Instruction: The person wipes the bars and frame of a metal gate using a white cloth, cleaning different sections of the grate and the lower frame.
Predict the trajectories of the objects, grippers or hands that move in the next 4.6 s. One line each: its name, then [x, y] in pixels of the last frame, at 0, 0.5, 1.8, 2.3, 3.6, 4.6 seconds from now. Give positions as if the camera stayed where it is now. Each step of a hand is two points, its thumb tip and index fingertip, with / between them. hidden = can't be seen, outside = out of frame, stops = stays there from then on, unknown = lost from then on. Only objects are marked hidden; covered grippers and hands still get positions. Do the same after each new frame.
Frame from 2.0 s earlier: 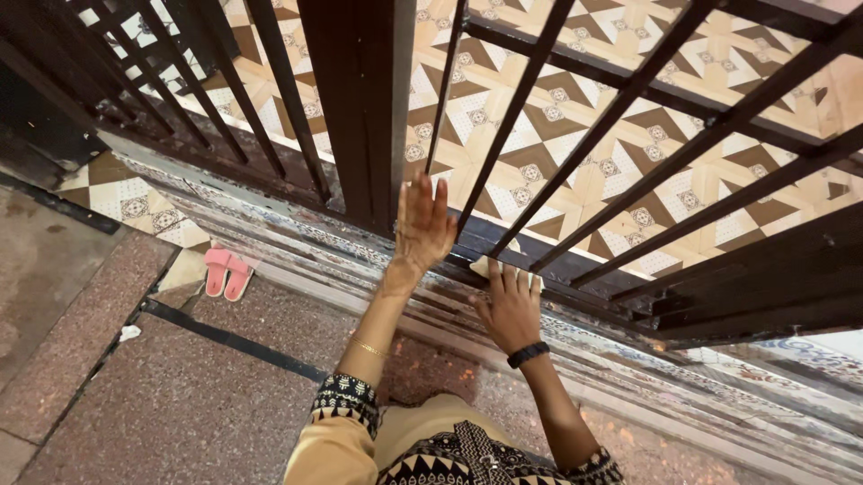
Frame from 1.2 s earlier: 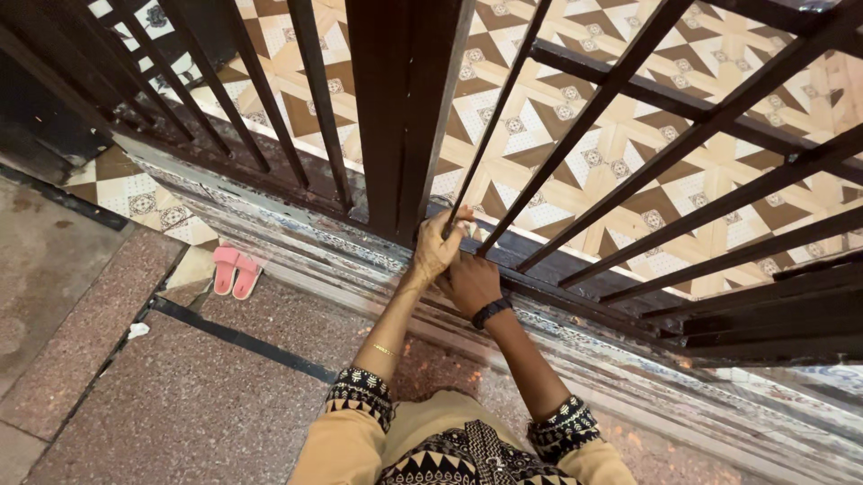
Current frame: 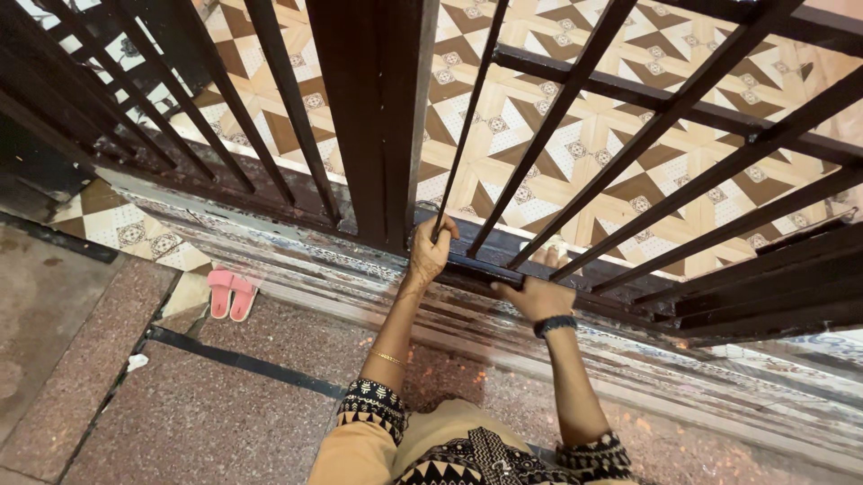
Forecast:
small white cloth: [552, 252] [471, 223] [463, 270] [461, 281] [517, 258] [562, 302]
right hand: [492, 288]/[536, 253] [440, 287]/[451, 257] [455, 307]/[453, 264] [473, 299]/[468, 266] [482, 292]/[502, 275] [546, 311]/[548, 287]

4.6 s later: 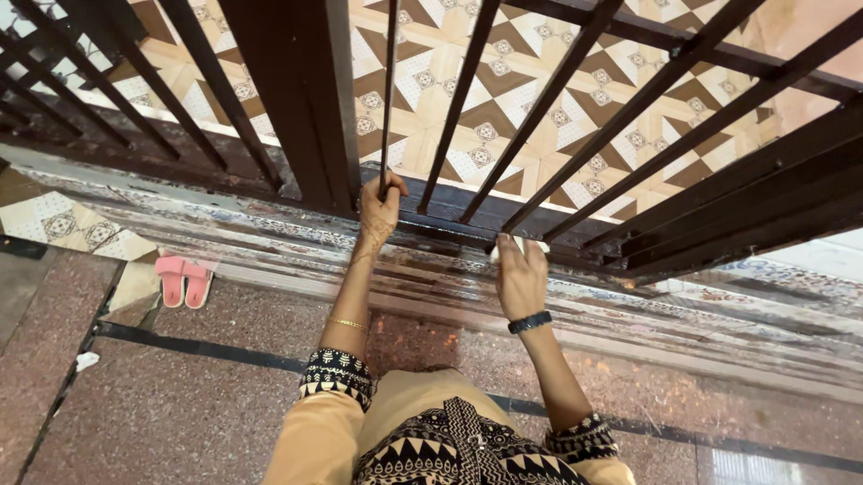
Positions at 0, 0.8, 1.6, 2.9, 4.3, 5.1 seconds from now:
small white cloth: [518, 247] [525, 255] [519, 244] hidden [470, 195] [444, 198]
right hand: [503, 257]/[503, 233] [525, 263]/[532, 242] [497, 250]/[517, 242] [394, 248]/[406, 214] [437, 216]/[455, 194] [408, 236]/[431, 210]

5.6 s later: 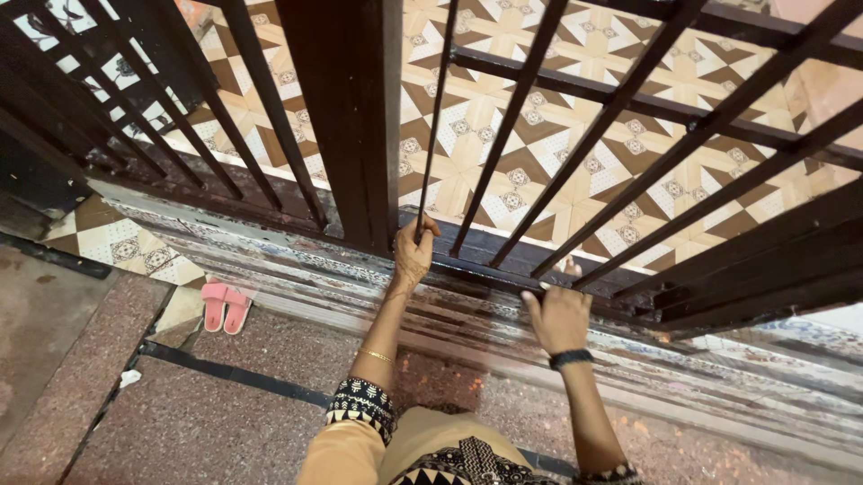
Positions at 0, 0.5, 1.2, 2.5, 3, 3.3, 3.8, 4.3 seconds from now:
small white cloth: [564, 278] [578, 306] [609, 287] [609, 313] [610, 301] [615, 308] stops
left hand: [428, 229]/[435, 230] [425, 230]/[434, 231] [555, 326]/[570, 295] [596, 316]/[599, 284] [613, 313]/[608, 268] [621, 327]/[607, 274] [623, 328]/[618, 277] [612, 321]/[612, 279]
right hand: [519, 292]/[543, 295] [543, 315]/[580, 290] [567, 324]/[604, 286] [620, 336]/[632, 321] [687, 298]/[734, 289] [675, 277]/[657, 284] [675, 277]/[656, 291] [670, 277]/[655, 291]

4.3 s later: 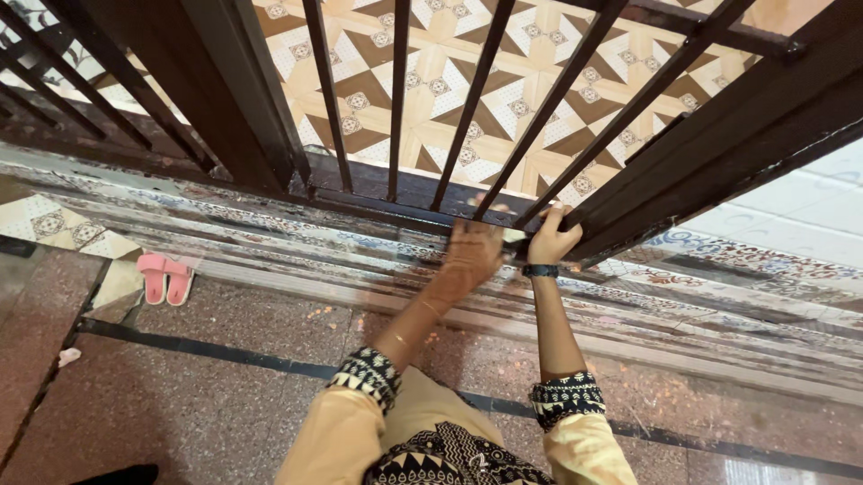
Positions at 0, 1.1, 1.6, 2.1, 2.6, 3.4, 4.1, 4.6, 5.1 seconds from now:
small white cloth: [510, 236] [515, 238] [471, 228] [414, 216] [395, 209] [422, 219] [448, 227] stops
left hand: [508, 252]/[505, 209] [516, 267]/[506, 207] [484, 252]/[456, 202] [441, 234]/[407, 185] [423, 228]/[388, 178] [441, 245]/[415, 197] [457, 258]/[439, 200] [456, 251]/[445, 202] [462, 247]/[438, 191]
right hand: [560, 203]/[547, 218] [557, 209]/[550, 219] [561, 209]/[553, 222] [564, 204]/[565, 207] [564, 209]/[557, 215] [565, 213]/[557, 219] stops

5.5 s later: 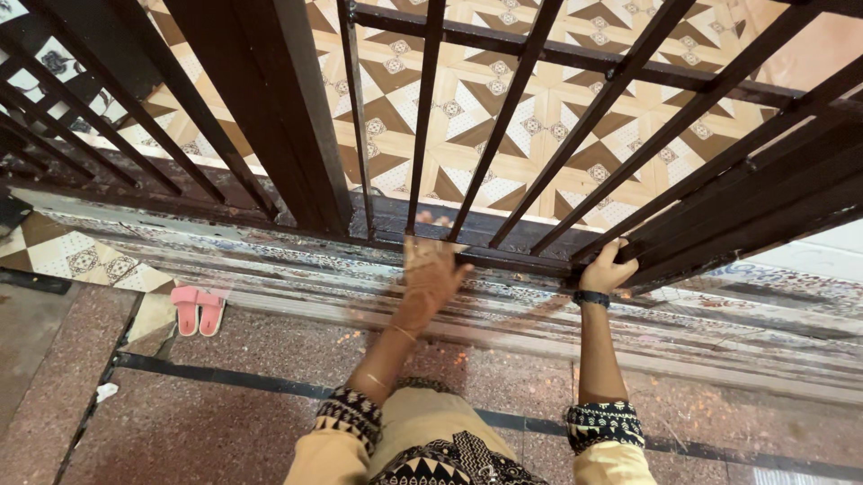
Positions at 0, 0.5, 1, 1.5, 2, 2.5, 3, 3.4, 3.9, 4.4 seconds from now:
small white cloth: [452, 248] [471, 249] [417, 237] [479, 247] [458, 246] [436, 244] [411, 249] [492, 255] [429, 249] [520, 262]
left hand: [474, 263]/[444, 217] [489, 267]/[458, 222] [449, 254]/[409, 216] [496, 267]/[470, 216] [517, 275]/[499, 223] [439, 245]/[430, 218] [381, 259]/[402, 235] [475, 255]/[484, 240] [413, 257]/[422, 234] [505, 262]/[507, 246]
right hand: [617, 238]/[609, 244] [623, 230]/[623, 232] [624, 225]/[631, 229] [626, 227]/[629, 232] [623, 229]/[625, 232] [626, 227]/[631, 230] [622, 222]/[627, 227] [624, 221]/[629, 225] [625, 226]/[626, 233] [622, 230]/[617, 234]

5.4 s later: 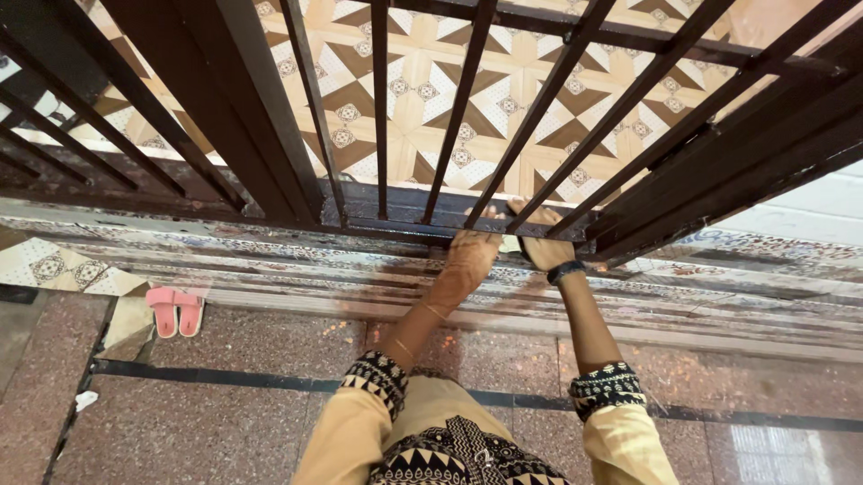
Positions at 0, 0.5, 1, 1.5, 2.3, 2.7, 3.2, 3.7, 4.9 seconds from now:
small white cloth: [507, 244] [472, 234] [506, 246] [501, 239] [460, 231] [394, 220] [483, 242] [460, 243] hidden
left hand: [493, 244]/[497, 227] [456, 234]/[460, 229] [489, 245]/[497, 225] [486, 246]/[485, 233] [450, 234]/[438, 207] [406, 223]/[382, 207] [482, 251]/[468, 212] [427, 221]/[420, 186] [412, 202]/[410, 171]
right hand: [519, 222]/[514, 202] [524, 221]/[524, 206] [523, 224]/[527, 212] [524, 223]/[528, 212] [521, 220]/[526, 211] [523, 220]/[521, 209] [507, 233]/[517, 214] [443, 256]/[450, 227] [390, 232]/[407, 195]

